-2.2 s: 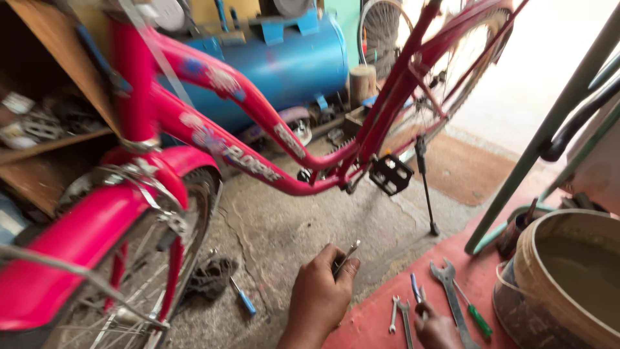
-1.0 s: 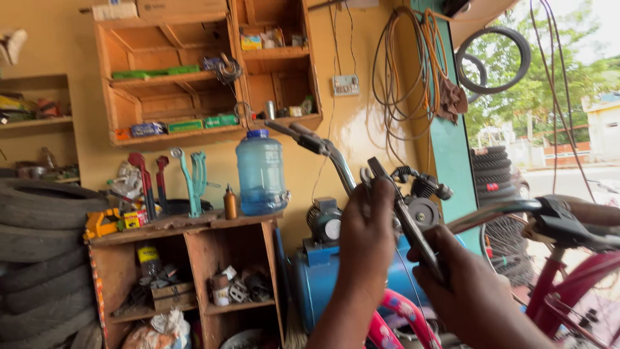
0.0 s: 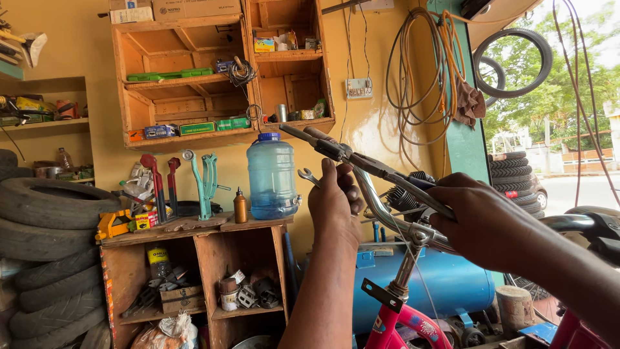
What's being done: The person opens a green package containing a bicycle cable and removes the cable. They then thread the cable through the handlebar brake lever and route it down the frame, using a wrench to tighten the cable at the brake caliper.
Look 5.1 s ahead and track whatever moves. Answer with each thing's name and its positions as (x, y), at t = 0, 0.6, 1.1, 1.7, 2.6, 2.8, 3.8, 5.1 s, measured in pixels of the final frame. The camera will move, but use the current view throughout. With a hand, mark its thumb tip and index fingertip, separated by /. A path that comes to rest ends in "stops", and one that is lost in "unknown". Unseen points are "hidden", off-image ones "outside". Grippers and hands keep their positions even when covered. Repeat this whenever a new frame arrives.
small silver wrench: (313, 180) (311, 169) (312, 168) (311, 168) (311, 171) (310, 170) (323, 177) hidden
blue-handled pliers: (397, 178) (388, 185) (387, 187) (399, 191) (406, 184) (412, 163) (377, 206) (327, 150)
pink bicycle: (417, 328) (415, 332) (415, 332) (413, 329) (414, 330) (412, 329) (414, 334) (402, 327)
left hand: (327, 157)/(347, 168) (335, 150)/(347, 164) (337, 151)/(347, 164) (337, 151)/(348, 165) (333, 152)/(346, 165) (334, 151)/(346, 164) (338, 162)/(355, 178) (344, 152)/(340, 140)
right hand: (428, 217)/(421, 198) (412, 230)/(413, 201) (424, 229)/(411, 207) (410, 220)/(401, 221) (416, 213)/(404, 213) (415, 199)/(412, 196) (368, 233)/(377, 222) (349, 151)/(357, 163)

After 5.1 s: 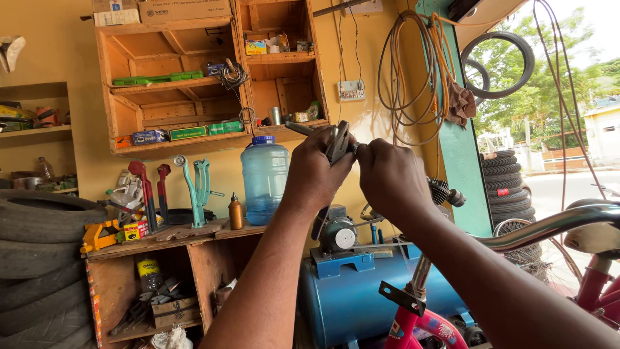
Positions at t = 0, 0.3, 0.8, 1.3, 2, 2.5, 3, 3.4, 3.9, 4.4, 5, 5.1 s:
blue-handled pliers: (337, 147) (338, 150) (337, 151) (336, 151) (342, 187) outside outside outside outside outside hidden hidden
thin steel brake cable: hidden hidden hidden hidden (381, 195) (435, 276) outside outside outside outside outside outside
left hand: (358, 148)/(353, 135) (359, 150)/(355, 133) (359, 149)/(354, 132) (360, 146)/(353, 130) (368, 179)/(356, 165) outside outside outside outside outside outside outside
right hand: (361, 147)/(368, 160) (360, 161)/(368, 160) (362, 159)/(368, 154) (359, 155)/(370, 162) (381, 200)/(388, 174) outside outside outside outside outside outside outside

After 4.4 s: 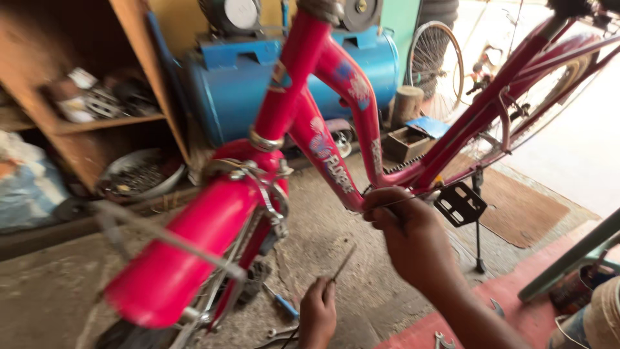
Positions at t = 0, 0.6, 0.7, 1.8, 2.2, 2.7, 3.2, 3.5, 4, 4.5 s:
black cable housing: (334, 276) (327, 282) (326, 282) (415, 223) (547, 91) (529, 101) (503, 12) outside outside outside
thin steel brake cable: (392, 204) (385, 208) (385, 208) (495, 114) outside hidden hidden hidden hidden hidden
left hand: (331, 285)/(332, 286) (325, 268)/(333, 277) (325, 268)/(333, 276) (392, 220)/(396, 213) (492, 126)/(491, 122) (498, 122)/(499, 123) (521, 25)/(510, 40) outside/(485, 12) outside unknown
right hand: (378, 212)/(369, 203) (397, 204)/(390, 188) (398, 203)/(390, 188) (524, 27)/(462, 33) outside unknown

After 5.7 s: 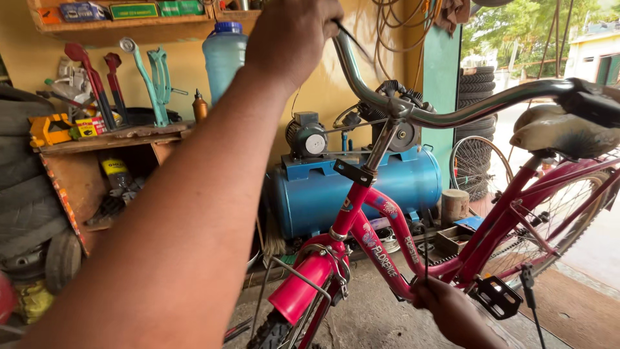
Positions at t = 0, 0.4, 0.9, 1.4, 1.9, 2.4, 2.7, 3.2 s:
black cable housing: (412, 165) (446, 201) (449, 188) (448, 183) (448, 177) (441, 196) (424, 188) (424, 188)
pink bicycle: (397, 262) (397, 262) (397, 262) (397, 262) (397, 262) (397, 262) (373, 271) (370, 266)
right hand: (418, 286)/(413, 287) (364, 238)/(359, 246) (349, 200)/(342, 202) (352, 204)/(345, 208) (347, 212)/(343, 217) (353, 257)/(350, 245) (356, 277)/(351, 278) (346, 279)/(329, 281)

